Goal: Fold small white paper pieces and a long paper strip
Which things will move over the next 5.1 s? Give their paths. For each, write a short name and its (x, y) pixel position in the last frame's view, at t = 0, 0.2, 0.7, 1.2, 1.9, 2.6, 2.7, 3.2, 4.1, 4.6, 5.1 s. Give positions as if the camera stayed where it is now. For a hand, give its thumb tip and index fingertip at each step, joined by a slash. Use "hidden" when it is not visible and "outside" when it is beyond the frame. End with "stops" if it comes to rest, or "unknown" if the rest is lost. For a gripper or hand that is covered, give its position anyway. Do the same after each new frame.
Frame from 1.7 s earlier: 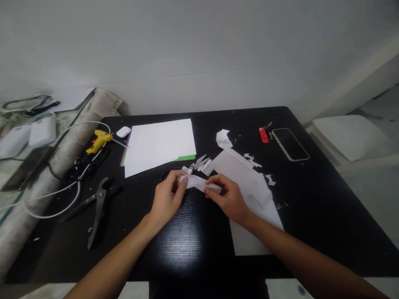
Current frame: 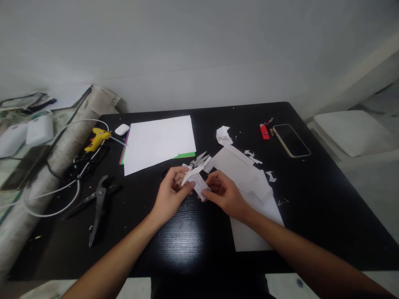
left hand: (196, 182)/(189, 171) (201, 188)/(194, 175) (199, 187)/(195, 176) (200, 186)/(198, 178) (199, 186)/(198, 184) (199, 186)/(192, 185) (199, 188)/(197, 183) (198, 188)/(199, 183) (198, 189)/(201, 185) (198, 189)/(201, 186) (194, 185)/(192, 183)
right hand: (201, 193)/(209, 185) (201, 191)/(209, 187) (201, 190)/(205, 180) (199, 191)/(203, 186) (201, 188)/(202, 184) (201, 188)/(209, 184) (202, 188)/(205, 183) (203, 187)/(202, 183) (206, 187)/(203, 186) (207, 187)/(203, 187) (207, 183)/(209, 180)

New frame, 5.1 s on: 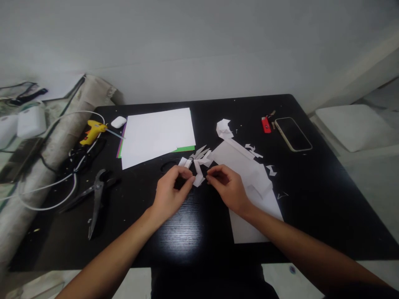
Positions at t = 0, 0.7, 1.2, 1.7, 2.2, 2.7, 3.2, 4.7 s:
small white mushroom-shaped paper cutout: (199, 172) (202, 168) (204, 169) (204, 188) (202, 185) (202, 188) (199, 185) (198, 188)
left hand: (193, 179)/(191, 177) (196, 178)/(193, 177) (198, 181)/(198, 182) (198, 182)/(199, 179) (198, 186)/(198, 181) (195, 184)/(199, 182) (198, 183)/(192, 187) (199, 183)/(198, 179)
right hand: (206, 177)/(208, 174) (203, 183)/(213, 170) (202, 180)/(211, 176) (205, 181)/(205, 179) (205, 184)/(202, 181) (205, 183)/(203, 180) (202, 185)/(207, 181) (202, 181)/(203, 175)

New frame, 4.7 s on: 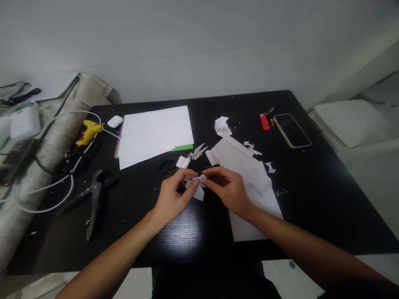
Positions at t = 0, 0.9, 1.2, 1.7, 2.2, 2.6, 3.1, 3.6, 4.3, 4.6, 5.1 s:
small white mushroom-shaped paper cutout: (196, 187) (195, 188) (195, 187) (194, 184) (194, 185) (190, 181) (197, 188) (196, 190) (202, 190) stops
right hand: (201, 180)/(202, 173) (200, 180)/(203, 175) (200, 180)/(204, 175) (200, 179)/(202, 176) (200, 179)/(202, 178) (198, 184)/(201, 175) (201, 179)/(201, 177) (199, 181)/(201, 175) (200, 179)/(201, 180) stops

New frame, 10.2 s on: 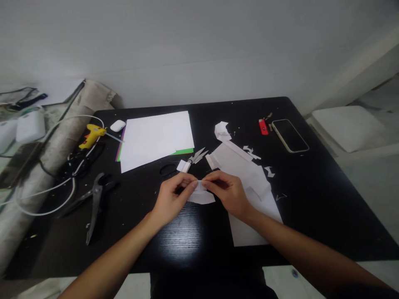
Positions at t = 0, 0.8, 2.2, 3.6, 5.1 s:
small white mushroom-shaped paper cutout: (201, 193) (201, 194) (198, 190) (195, 183) (196, 183)
left hand: (196, 183)/(198, 184) (197, 183)/(197, 185) (197, 181)/(196, 187) (191, 182)/(191, 180) (192, 179)/(189, 179)
right hand: (202, 182)/(203, 184) (201, 183)/(202, 184) (203, 183)/(204, 172) (202, 183)/(201, 178) (205, 181)/(203, 177)

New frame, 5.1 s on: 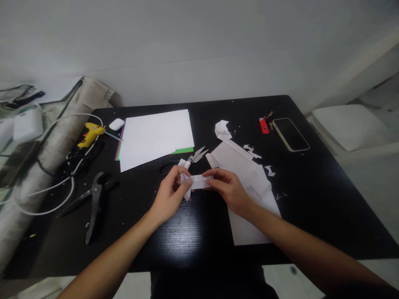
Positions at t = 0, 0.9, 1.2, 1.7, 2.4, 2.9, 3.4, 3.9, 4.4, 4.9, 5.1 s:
small white mushroom-shaped paper cutout: (196, 182) (195, 179) (195, 180) (196, 180) (198, 177) (202, 177) (200, 175) (201, 187) (201, 187) (200, 182) (200, 182)
left hand: (192, 178)/(190, 178) (190, 173)/(187, 171) (189, 173)/(184, 173) (191, 176)/(190, 173) (198, 185)/(194, 182) (199, 187)/(199, 184) (196, 184)/(195, 185) (196, 186)/(199, 184) stops
right hand: (206, 180)/(203, 176) (203, 184)/(205, 176) (203, 184)/(205, 176) (203, 185)/(205, 173) (201, 190)/(209, 184) (200, 191)/(204, 185) (200, 191)/(208, 178) (203, 185)/(202, 185) stops

